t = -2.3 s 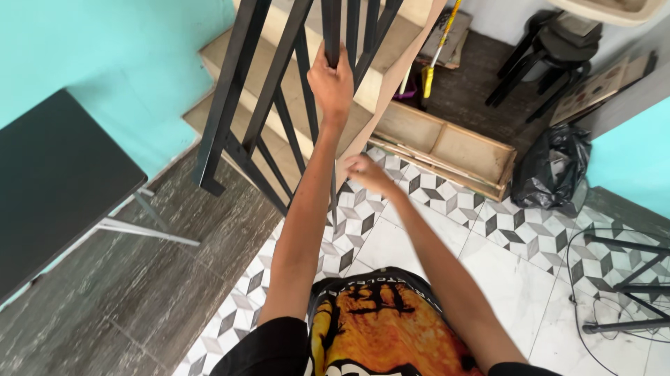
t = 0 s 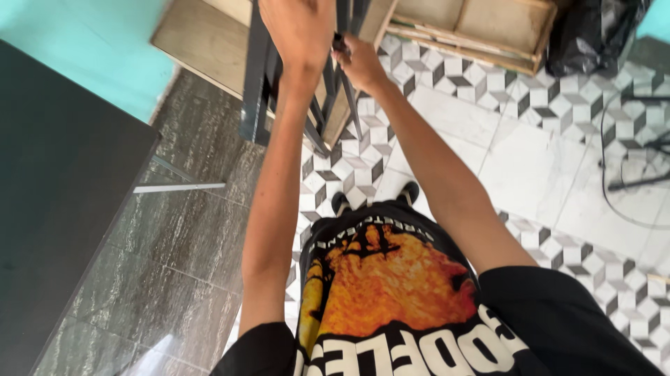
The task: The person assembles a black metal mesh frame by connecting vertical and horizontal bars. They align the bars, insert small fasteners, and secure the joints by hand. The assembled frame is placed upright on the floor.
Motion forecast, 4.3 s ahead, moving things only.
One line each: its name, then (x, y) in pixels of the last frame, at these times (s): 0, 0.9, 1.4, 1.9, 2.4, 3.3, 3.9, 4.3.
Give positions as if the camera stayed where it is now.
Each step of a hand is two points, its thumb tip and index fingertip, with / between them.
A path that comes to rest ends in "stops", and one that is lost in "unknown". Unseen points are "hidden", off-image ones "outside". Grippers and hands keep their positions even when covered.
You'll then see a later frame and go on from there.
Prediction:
black square metal bar with joint end: (347, 89) (343, 118) (349, 125) (349, 125) (350, 124) (349, 129) (349, 132) (349, 137)
left hand: outside/(304, 7) outside outside outside outside outside outside (335, 53)/(320, 46)
right hand: (335, 54)/(336, 46) (323, 92)/(318, 77) (335, 103)/(335, 93) (338, 103)/(337, 91) (343, 91)/(338, 80) (338, 103)/(339, 94) (328, 102)/(339, 90) (335, 105)/(347, 66)

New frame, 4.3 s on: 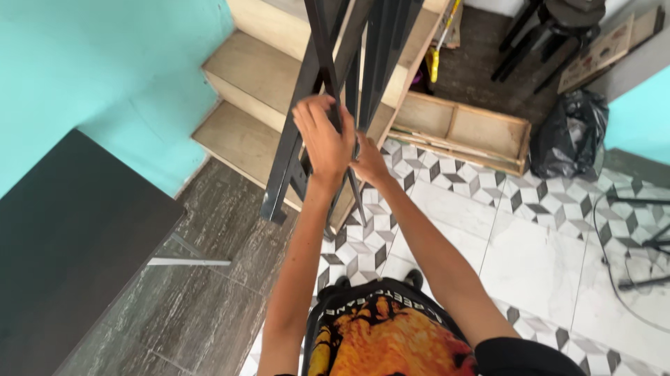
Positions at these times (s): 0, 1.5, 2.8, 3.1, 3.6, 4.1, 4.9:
black square metal bar with joint end: (352, 180) (302, 180) stops
left hand: (341, 108)/(330, 101) (371, 215)/(370, 210) outside outside outside outside outside
right hand: (343, 157)/(356, 128) (393, 227)/(398, 226) outside outside outside outside outside

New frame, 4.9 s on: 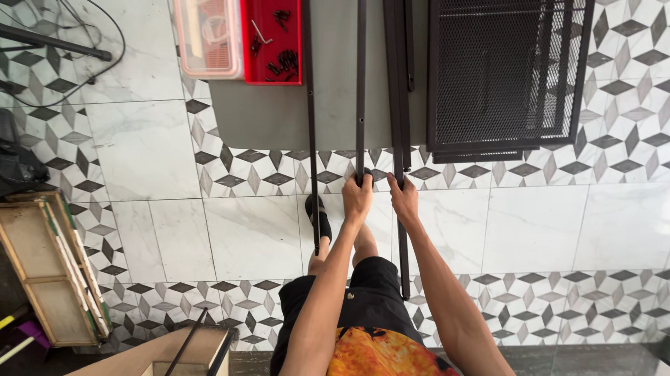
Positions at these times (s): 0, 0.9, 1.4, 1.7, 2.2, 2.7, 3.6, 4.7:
black square metal bar with joint end: (188, 339) (188, 339) (188, 339) (188, 339) (188, 339) (188, 339) (188, 339) outside
black square metal tube: (361, 84) (372, 94) (125, 212) outside outside outside outside outside
left hand: (368, 173)/(367, 180) (345, 230)/(343, 222) (205, 307)/(198, 298) (168, 363)/(166, 356) outside outside outside outside
right hand: (389, 175)/(392, 189) (395, 134)/(368, 131) outside/(15, 316) outside outside outside outside outside

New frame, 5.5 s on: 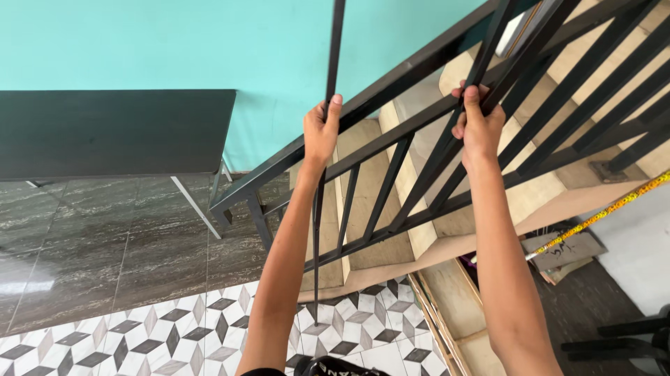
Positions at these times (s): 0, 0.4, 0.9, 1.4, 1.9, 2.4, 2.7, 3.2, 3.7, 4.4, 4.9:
black metal bar with holes: (334, 63) (315, 76) (311, 101) (346, 130) (365, 145) (361, 132) (371, 124) (370, 130) (378, 133) (350, 132) (367, 135)
black square metal bar with joint end: (317, 240) (315, 232) (319, 226) (328, 214) (323, 228) (323, 219) (323, 219) (324, 213) (320, 215) (280, 238) (371, 212)
black square metal tube: (476, 117) (450, 139) (441, 172) (390, 212) (345, 247) (346, 250) (352, 247) (354, 236) (357, 241) (372, 243) (371, 244)
left hand: (336, 95)/(333, 122) (321, 89)/(320, 116) (322, 92)/(316, 120) (353, 130)/(349, 144) (365, 149)/(361, 165) (368, 119)/(356, 130) (369, 121)/(365, 128) (368, 129)/(361, 139) (371, 134)/(366, 143) (343, 133)/(339, 142) (357, 140)/(349, 156)
right hand: (473, 84)/(462, 88) (448, 128)/(435, 139) (436, 160)/(431, 174) (372, 202)/(375, 196) (343, 220)/(347, 226) (337, 224)/(344, 225) (344, 219)/(351, 221) (347, 212)/(354, 213) (351, 211)/(356, 209) (359, 232)/(366, 221) (356, 234)/(357, 231)

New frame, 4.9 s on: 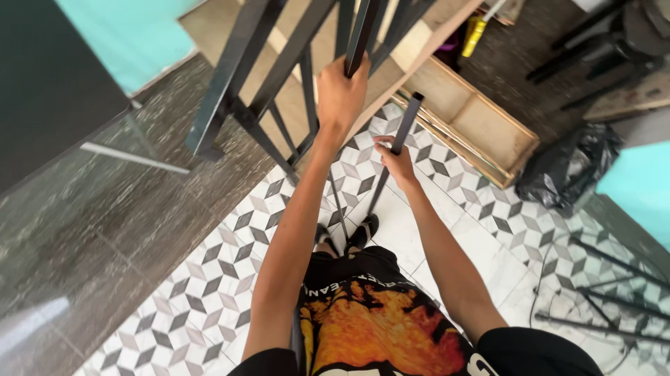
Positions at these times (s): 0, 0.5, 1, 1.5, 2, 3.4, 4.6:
black metal bar with holes: (360, 37) (482, 33) (566, 89) (541, 93) (494, 102) (575, 265) outside
black square metal bar with joint end: (336, 198) (336, 198) (336, 198) (336, 198) (336, 198) (449, 251) (416, 286)
black square metal tube: (396, 149) (441, 144) (487, 167) (539, 105) (487, 112) (535, 282) outside
left hand: (363, 57)/(357, 81) (447, 84)/(433, 102) (523, 130)/(507, 140) (500, 138)/(490, 145) (385, 119)/(365, 120) (492, 241)/(486, 245) (461, 334)/(446, 330)
right hand: (376, 148)/(374, 143) (427, 128)/(418, 124) (475, 162)/(475, 163) (533, 94)/(527, 100) (483, 112)/(485, 113) (542, 263)/(550, 275) outside

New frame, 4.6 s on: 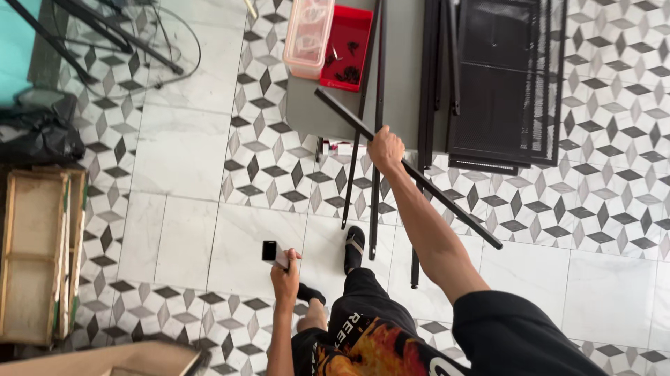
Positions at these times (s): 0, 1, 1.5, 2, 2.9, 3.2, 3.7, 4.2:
black square metal bar with joint end: (281, 259) (288, 273) (248, 264) outside outside outside outside outside
black square metal tube: (403, 165) (379, 119) (393, 127) outside outside outside outside outside
left hand: (292, 250)/(300, 261) (302, 245)/(308, 255) (274, 273)/(273, 276) outside outside outside outside outside
right hand: (372, 143)/(383, 138) (372, 122)/(386, 122) (365, 124)/(382, 124) outside outside outside outside outside

